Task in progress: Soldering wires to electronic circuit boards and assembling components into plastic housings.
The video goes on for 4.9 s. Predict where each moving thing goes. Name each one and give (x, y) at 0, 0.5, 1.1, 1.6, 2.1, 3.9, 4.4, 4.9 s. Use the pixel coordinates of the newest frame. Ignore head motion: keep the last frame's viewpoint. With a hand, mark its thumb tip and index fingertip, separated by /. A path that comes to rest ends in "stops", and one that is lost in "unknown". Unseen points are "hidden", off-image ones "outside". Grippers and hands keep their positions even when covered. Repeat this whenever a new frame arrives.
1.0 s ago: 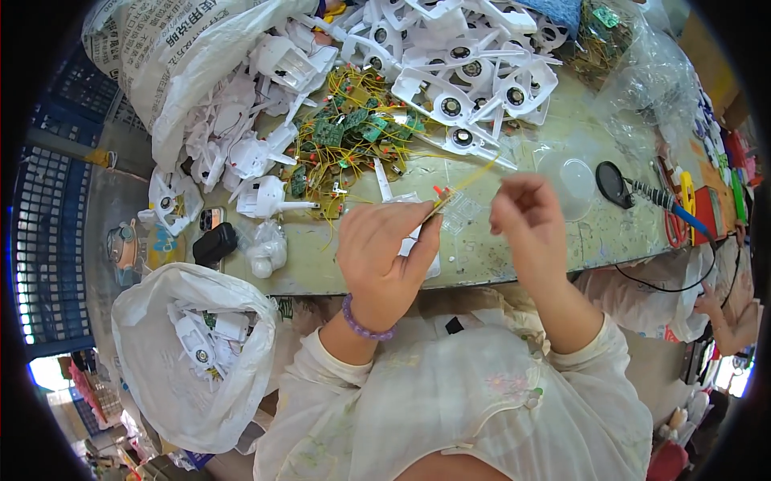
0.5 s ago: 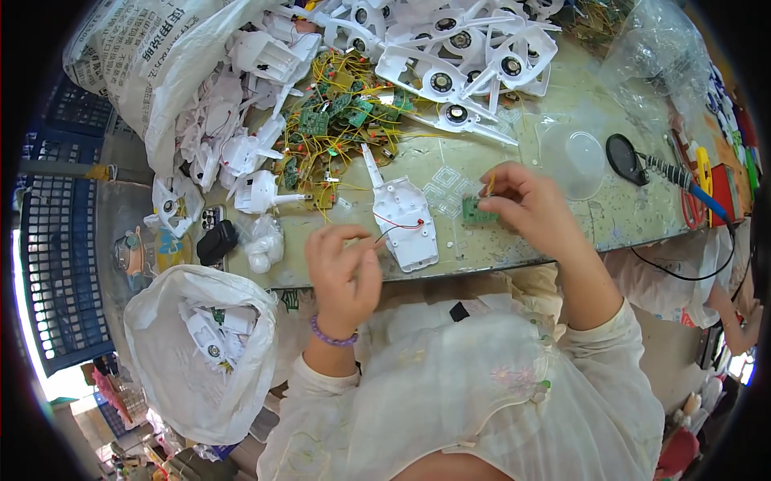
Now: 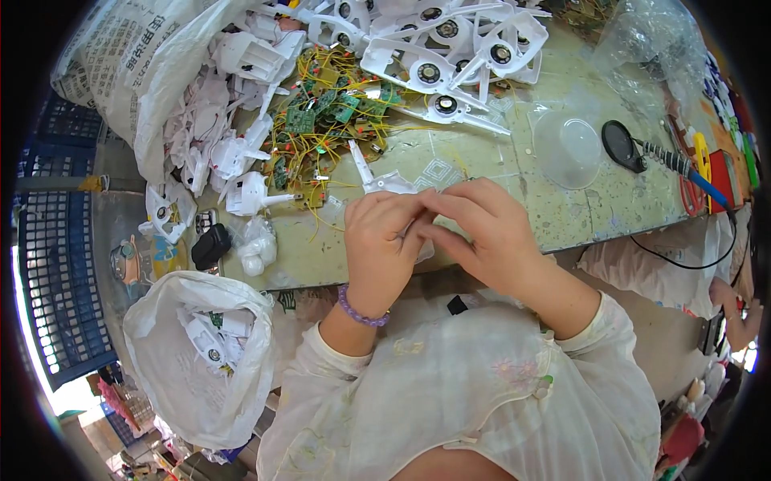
blue and black soldering iron: (687, 171) (687, 171) (686, 162) (714, 223) (571, 245) (518, 269) stops
thin red and black wires: (413, 221) (439, 220) (441, 224) (441, 225) (439, 245) (438, 252) stops
left hand: (428, 214)/(429, 196) (432, 231)/(431, 223) (446, 223)/(444, 219) (444, 222)/(444, 216) (442, 224)/(443, 222) (439, 235)/(439, 231) stops
right hand: (434, 227)/(431, 207) (470, 219)/(475, 213) (706, 156)/(692, 158) (731, 267)/(744, 262) (634, 289)/(619, 263) (537, 346)/(544, 313) stops

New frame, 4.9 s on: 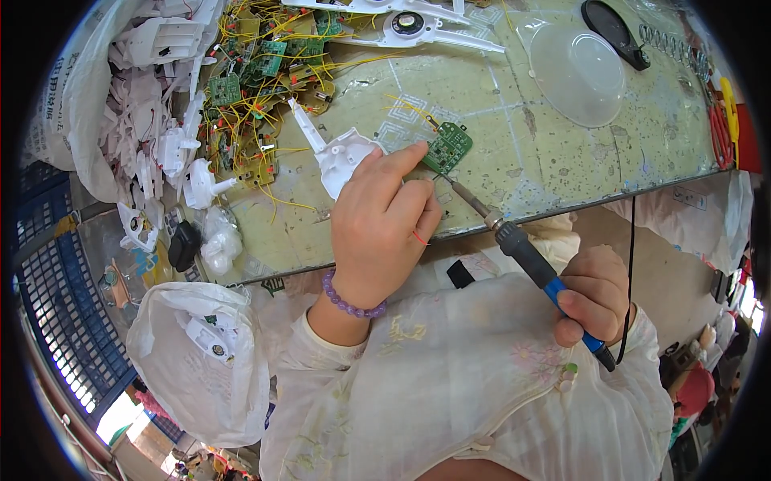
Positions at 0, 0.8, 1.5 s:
blue and black soldering iron: (528, 256) (533, 250) (552, 250)
right hand: (553, 333)/(563, 296) (565, 315)/(574, 286) (578, 329)/(591, 290)

